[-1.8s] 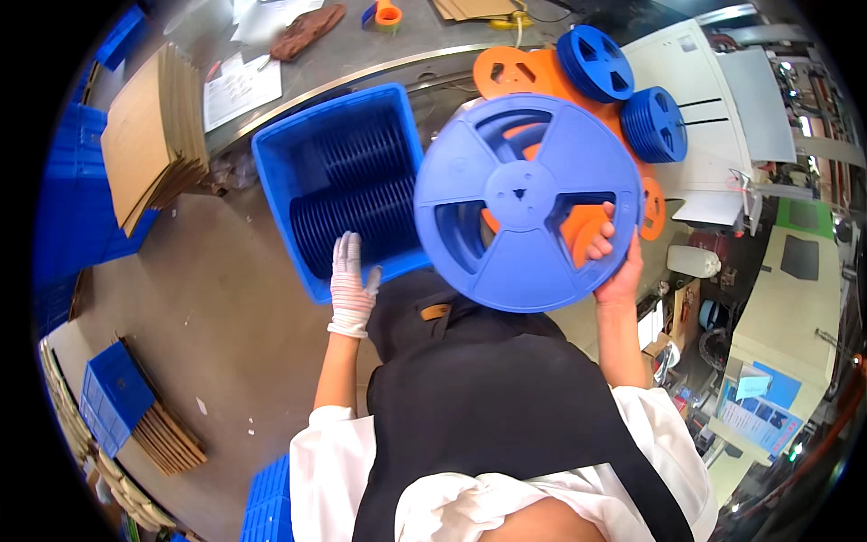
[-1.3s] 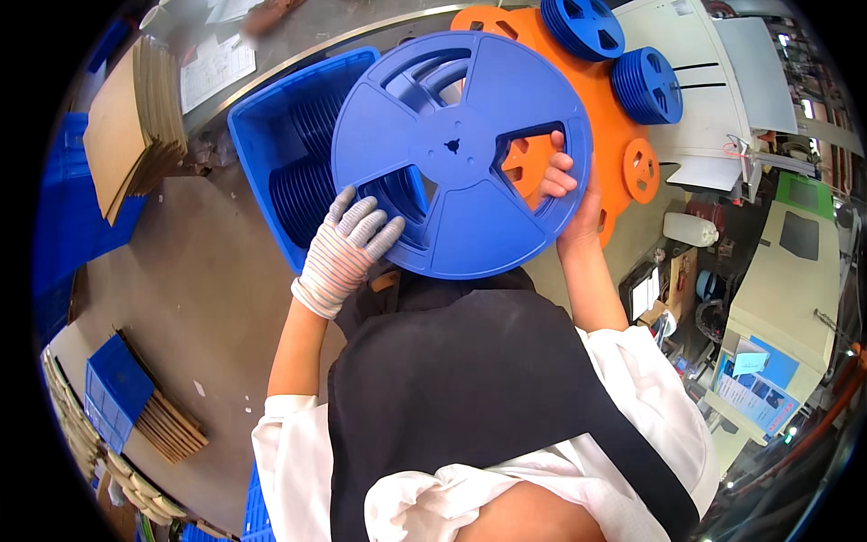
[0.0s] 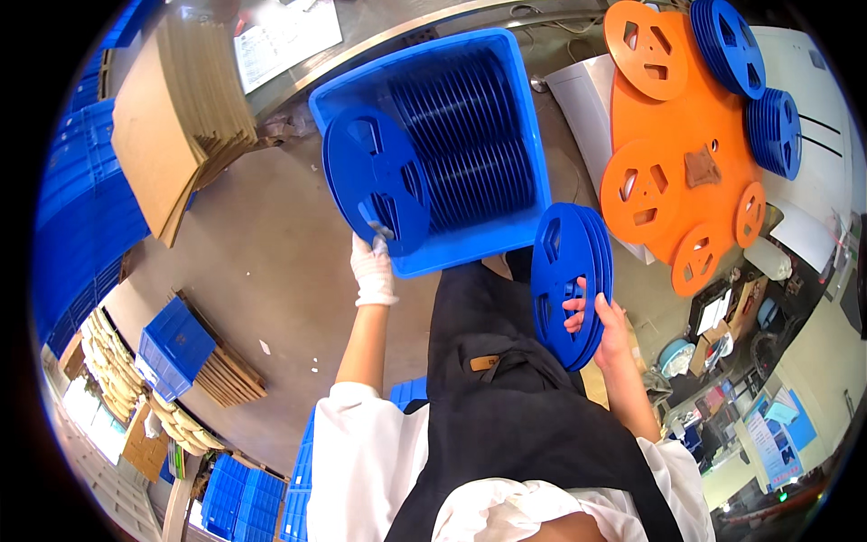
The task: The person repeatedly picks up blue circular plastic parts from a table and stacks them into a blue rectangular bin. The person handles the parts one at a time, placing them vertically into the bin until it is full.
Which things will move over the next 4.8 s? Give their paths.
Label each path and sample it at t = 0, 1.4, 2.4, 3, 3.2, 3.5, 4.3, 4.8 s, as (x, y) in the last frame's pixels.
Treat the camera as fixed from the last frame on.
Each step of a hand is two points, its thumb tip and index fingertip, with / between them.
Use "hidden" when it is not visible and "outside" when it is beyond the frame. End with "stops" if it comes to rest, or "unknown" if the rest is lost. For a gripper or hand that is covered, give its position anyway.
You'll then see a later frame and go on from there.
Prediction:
blue plastic reel: (377, 180) (388, 178) (404, 126) (404, 129) (405, 131) (408, 136) hidden hidden
blue plastic reel: (561, 287) (548, 294) (559, 294) (559, 295) (559, 295) (560, 296) (570, 293) (606, 269)
blue plastic reel: (585, 286) (568, 295) (580, 296) (580, 299) (580, 299) (581, 299) (592, 297) (610, 273)
left hand: (380, 236)/(377, 223) (412, 143)/(398, 139) (394, 133)/(374, 124) (398, 131)/(398, 128) (396, 132)/(396, 128) (396, 138)/(397, 133) (409, 201)/(381, 193) (433, 232)/(422, 204)
right hand: (603, 292)/(583, 281) (577, 316)/(564, 310) (587, 322)/(571, 309) (588, 324)/(571, 310) (587, 323)/(572, 310) (587, 325)/(573, 311) (596, 325)/(585, 317) (680, 343)/(662, 319)

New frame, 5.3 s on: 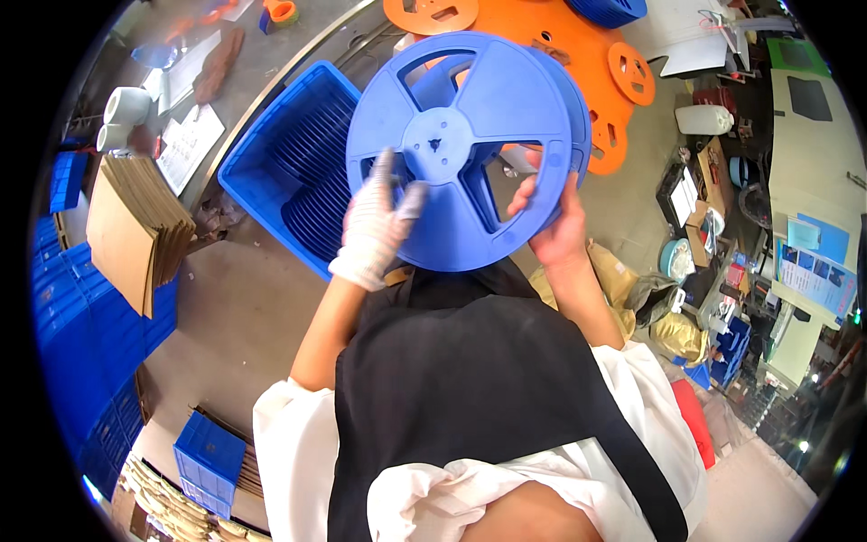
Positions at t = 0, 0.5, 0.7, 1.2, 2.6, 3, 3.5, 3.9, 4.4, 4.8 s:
blue plastic reel: (440, 145) (314, 168) (299, 175) (234, 217) (297, 218) (304, 213) (250, 223) (274, 223) (287, 198) (292, 190)
blue plastic reel: (488, 152) (582, 164) (586, 142) (581, 116) hidden hidden hidden hidden hidden hidden
left hand: (417, 190)/(383, 156) (301, 216)/(362, 172) (278, 215)/(347, 179) (237, 245)/(280, 166) (286, 281)/(352, 221) (294, 274)/(362, 216) (253, 269)/(293, 213) (285, 227)/(279, 216) (286, 206)/(287, 203) (293, 231)/(299, 229)
right hand: (577, 174)/(523, 156) (636, 197)/(611, 172) (697, 212)/(664, 174) (707, 224)/(681, 177) unknown

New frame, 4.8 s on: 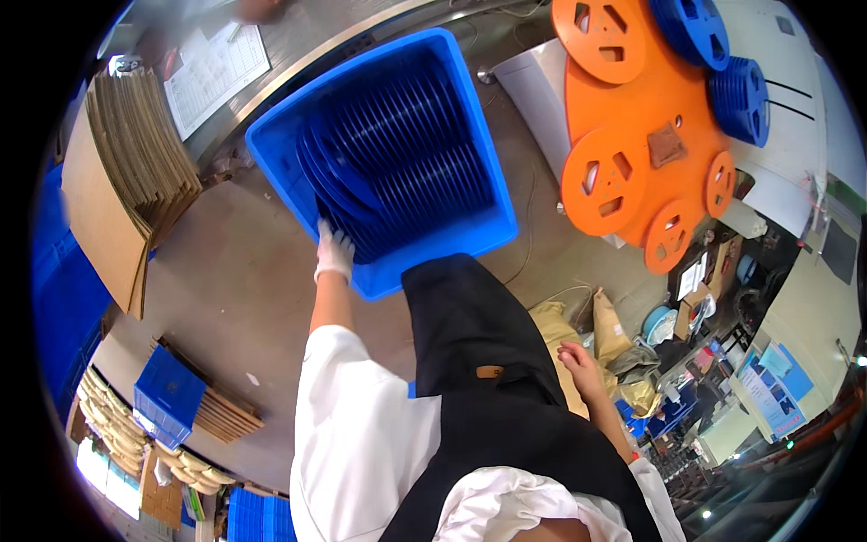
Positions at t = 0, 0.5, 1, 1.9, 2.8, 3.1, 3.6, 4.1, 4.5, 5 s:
stack of blue plastic reels: (691, 28) (691, 28) (691, 28) (703, 31) (530, 343) (606, 356) (630, 397) (649, 381) (678, 358) (672, 388)
blue plastic reels: hidden hidden hidden hidden hidden hidden (586, 449) (445, 526) (363, 536) (385, 474)
left hand: (332, 226)/(337, 220) (350, 261)/(354, 259) (425, 307)/(423, 301) (436, 297)/(442, 280) (561, 454)/(578, 427) (450, 356)/(433, 329) (577, 444)/(563, 378) (406, 532)/(490, 509) outside/(399, 521) (415, 474)/(449, 451)
right hand: (562, 355)/(560, 344) (571, 293)/(567, 281) (654, 41)/(668, 39) (726, 70)/(716, 55) (652, 453)/(628, 445) (669, 473)/(656, 453) (620, 505)/(620, 471) (690, 490)/(674, 478) (705, 498)/(691, 493) (706, 515)/(685, 515)

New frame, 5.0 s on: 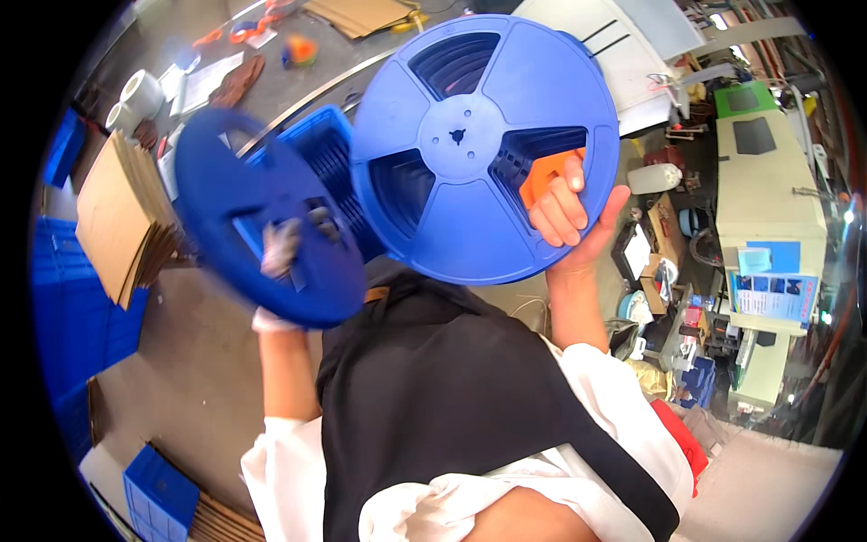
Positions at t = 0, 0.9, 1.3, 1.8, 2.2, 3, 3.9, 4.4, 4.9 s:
stack of blue plastic reels: (474, 144) (487, 194) (494, 162) (462, 131) (374, 126) (481, 210) (430, 236) (424, 227) (419, 182)
blue plastic reels: (268, 220) (259, 209) (212, 226) (246, 226) (306, 163) (247, 195) (255, 221) (270, 230) hidden
left hand: (289, 228)/(314, 213) (241, 243)/(299, 209) (193, 287)/(246, 211) (261, 233)/(290, 212) (374, 191)/(376, 171) (234, 218)/(275, 188) (253, 221)/(255, 220) (254, 238)/(262, 243) (271, 284)/(284, 291)
right hand: (635, 192)/(581, 185) (559, 199)/(535, 177) (608, 209)/(594, 186) (597, 182)/(566, 143) (369, 272)/(366, 214) (506, 173)/(491, 170) (436, 224)/(441, 229) (445, 213)/(442, 220) (506, 164)/(475, 162)

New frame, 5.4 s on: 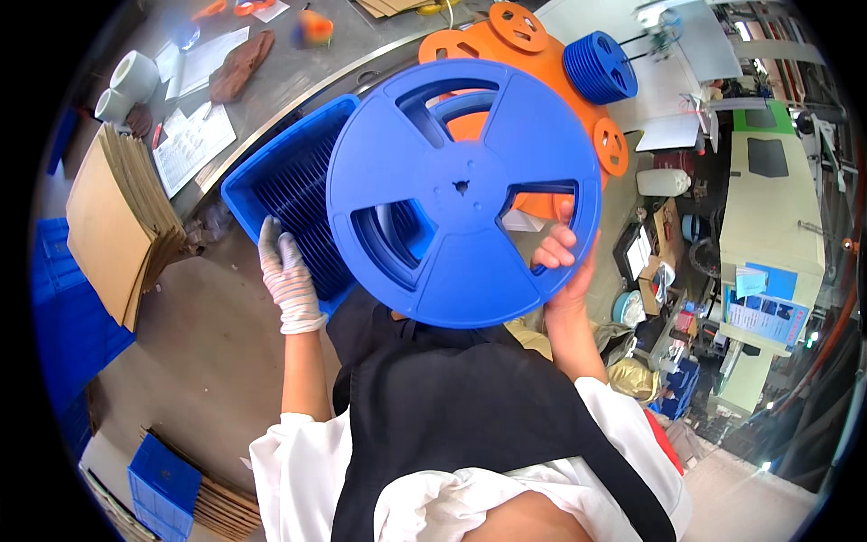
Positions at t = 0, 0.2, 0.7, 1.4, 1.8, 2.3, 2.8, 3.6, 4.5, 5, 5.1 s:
stack of blue plastic reels: (462, 190) (480, 202) (515, 231) (521, 206) (551, 229) (550, 207) (549, 201) (481, 264) (467, 270) (498, 276) (499, 276)
blue plastic reel: hidden hidden hidden (349, 211) (319, 223) (281, 233) (298, 232) (271, 243) hidden hidden hidden
left hand: (289, 236)/(271, 218) (456, 231)/(468, 178) (453, 210)/(450, 170) (380, 243)/(410, 214) (290, 256)/(364, 223) (254, 284)/(295, 215) (289, 259)/(329, 218) (270, 244)/(283, 243) (432, 315)/(451, 267) (466, 307)/(474, 266) (462, 297)/(468, 256)
right hand: (600, 230)/(563, 205) (613, 247)/(567, 218) (630, 271)/(586, 239) (578, 274)/(546, 230) (626, 260)/(603, 229) (654, 293)/(636, 251) (655, 288)/(635, 244) (555, 272)/(528, 259) (597, 307)/(565, 327) (620, 325)/(584, 340) (622, 325)/(584, 339)

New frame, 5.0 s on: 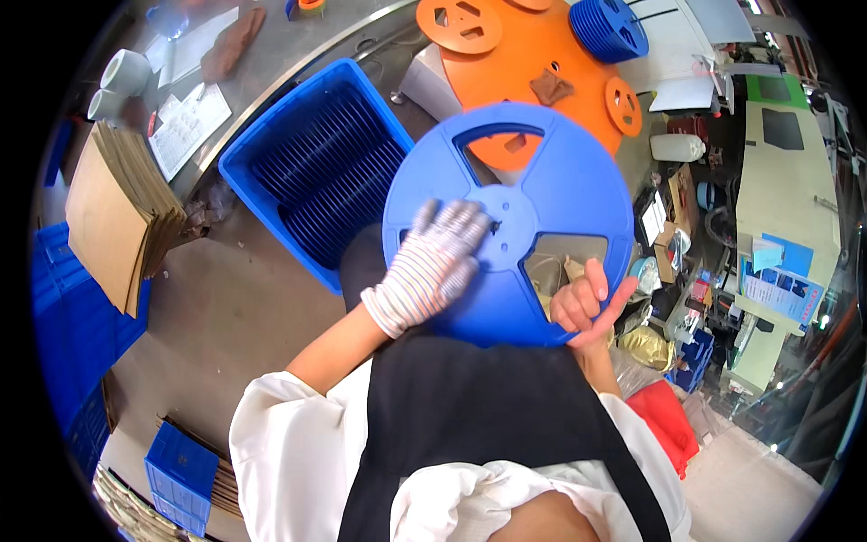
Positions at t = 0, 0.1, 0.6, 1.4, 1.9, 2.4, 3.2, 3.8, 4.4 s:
stack of blue plastic reels: (504, 225) (506, 224) (503, 228) (497, 189) (490, 158) (562, 147) (509, 117) (320, 184) (279, 228)
blue plastic reel: hidden hidden hidden hidden (373, 179) (294, 210) (309, 185) (314, 181) (269, 235)
left hand: (470, 260)/(478, 215) (467, 250)/(472, 205) (463, 245)/(469, 201) (291, 189)/(272, 170) (414, 220)/(412, 160) (265, 253)/(343, 199) (343, 206)/(356, 175) (296, 227)/(359, 184) (287, 232)/(279, 223)
right hand: (641, 279)/(602, 295) (643, 279)/(602, 294) (639, 275)/(599, 291) (653, 229)/(618, 238) (545, 238)/(528, 177) (682, 215)/(651, 173) (590, 244)/(552, 161) (564, 196)/(557, 158) (471, 253)/(462, 248)

